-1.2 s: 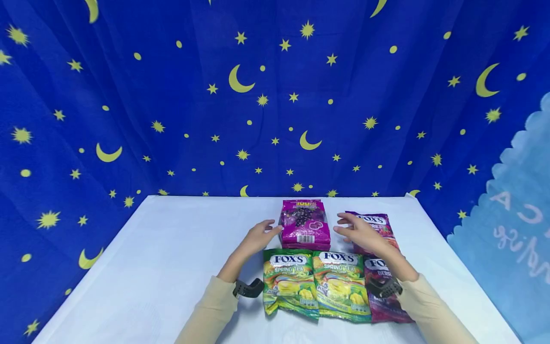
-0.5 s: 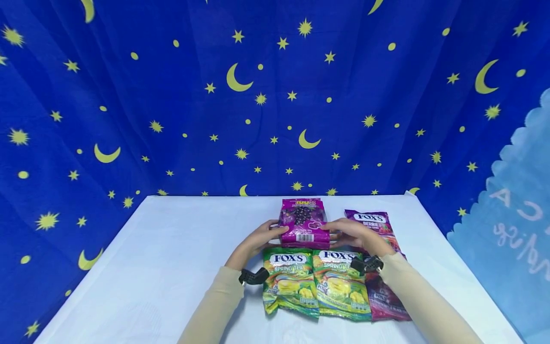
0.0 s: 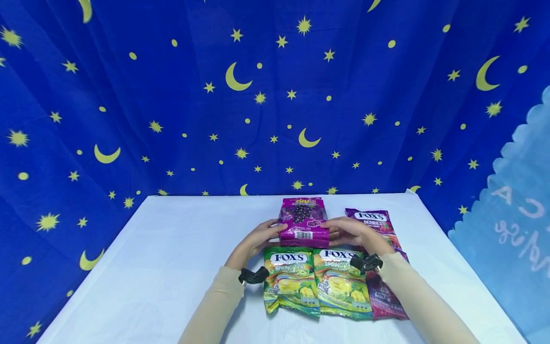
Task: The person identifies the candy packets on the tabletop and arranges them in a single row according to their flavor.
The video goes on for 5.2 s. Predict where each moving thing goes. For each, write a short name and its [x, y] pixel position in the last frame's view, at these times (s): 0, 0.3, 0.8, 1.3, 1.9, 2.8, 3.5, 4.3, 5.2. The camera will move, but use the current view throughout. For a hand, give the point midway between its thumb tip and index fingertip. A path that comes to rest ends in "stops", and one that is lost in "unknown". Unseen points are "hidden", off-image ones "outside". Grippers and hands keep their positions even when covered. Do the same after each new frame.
stack of magenta grape candy packets: [303, 222] [303, 221] [298, 219] [278, 216] [250, 218] [220, 218] [216, 223] stops
left hand: [282, 223] [282, 222] [276, 221] [256, 218] [226, 222] [191, 218] [187, 221] [187, 221] [246, 250]
right hand: [320, 227] [319, 226] [315, 224] [295, 221] [267, 225] [238, 222] [234, 227] [237, 229] [274, 237]

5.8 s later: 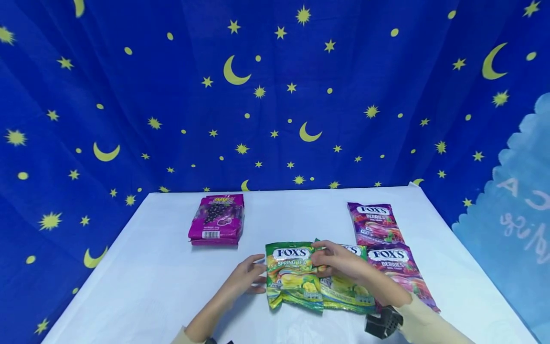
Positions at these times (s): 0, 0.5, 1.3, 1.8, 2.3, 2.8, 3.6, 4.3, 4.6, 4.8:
green Fox's Spring Tea candy packet: [293, 276] [294, 276] [292, 276] [292, 274] [292, 274] [292, 274] [288, 267] [277, 238] [272, 230] [269, 227]
left hand: [262, 262] [265, 265] [266, 267] [267, 267] [270, 272] [269, 274] [266, 260] [257, 229] [252, 222] [249, 217]
right hand: [310, 252] [314, 265] [306, 271] [310, 268] [310, 268] [310, 269] [307, 259] [294, 232] [286, 227] [282, 225]

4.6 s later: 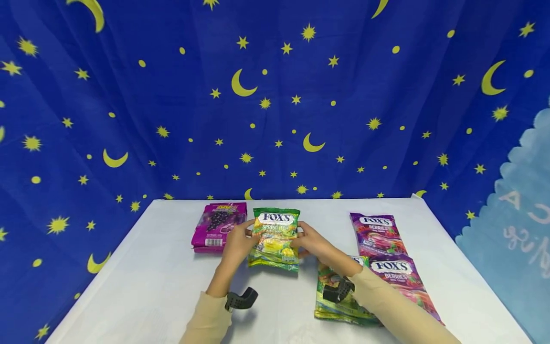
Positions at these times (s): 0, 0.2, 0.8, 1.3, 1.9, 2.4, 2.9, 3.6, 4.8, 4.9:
green Fox's Spring Tea candy packet: [275, 238] [273, 234] [268, 230] stops
left hand: [255, 229] [252, 225] [248, 224] [250, 224] [249, 222] [254, 224] [273, 228] [297, 256] [314, 278] [315, 278]
right hand: [288, 235] [285, 233] [278, 230] [276, 231] [276, 233] [278, 231] [280, 230] [313, 238] [364, 274] [364, 275]

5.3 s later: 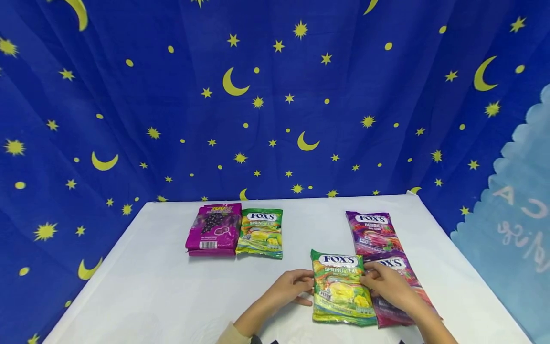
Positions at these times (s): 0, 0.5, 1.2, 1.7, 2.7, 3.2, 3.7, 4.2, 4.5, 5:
green Fox's Spring Tea candy packet: [341, 287] [338, 287] [336, 285] [335, 284] [314, 258] [306, 240] [303, 231] stops
left hand: [313, 280] [312, 282] [311, 279] [309, 277] [290, 250] [284, 233] [282, 225] stops
right hand: [360, 274] [355, 273] [353, 272] [351, 271] [333, 246] [326, 228] [320, 224] [316, 223] stops

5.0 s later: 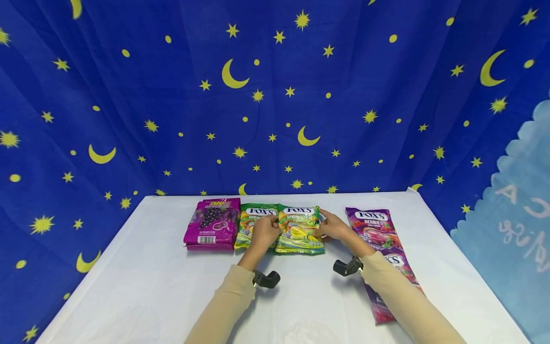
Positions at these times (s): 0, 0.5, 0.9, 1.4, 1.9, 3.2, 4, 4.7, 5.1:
green Fox's Spring Tea candy packet: [300, 229] [300, 231] [289, 212] stops
purple Fox's Berries candy packet: [374, 229] [374, 229] [374, 229] [374, 229] [374, 229] [354, 227] [327, 227] [317, 224] [318, 225]
left hand: [278, 224] [277, 225] [277, 222] [305, 230] [340, 233] [335, 229] [307, 223] [296, 218] [296, 217]
right hand: [315, 222] [315, 224] [319, 228] [359, 224] unknown

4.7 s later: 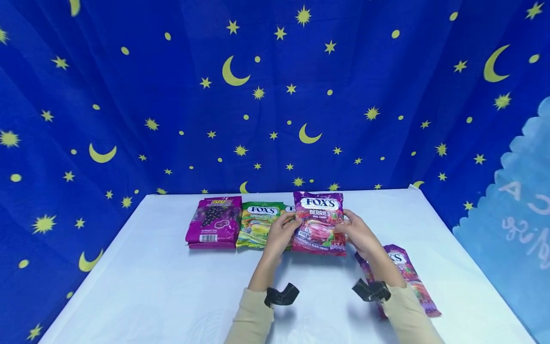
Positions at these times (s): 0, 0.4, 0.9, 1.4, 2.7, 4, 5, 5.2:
purple Fox's Berries candy packet: [319, 223] [320, 223] [319, 223] [319, 223] [317, 224] [342, 224] stops
left hand: [298, 216] [298, 216] [297, 216] [296, 217] [295, 217] [321, 220] stops
right hand: [334, 218] [335, 218] [335, 218] [333, 219] [333, 220] [354, 218] [356, 225] [361, 227]

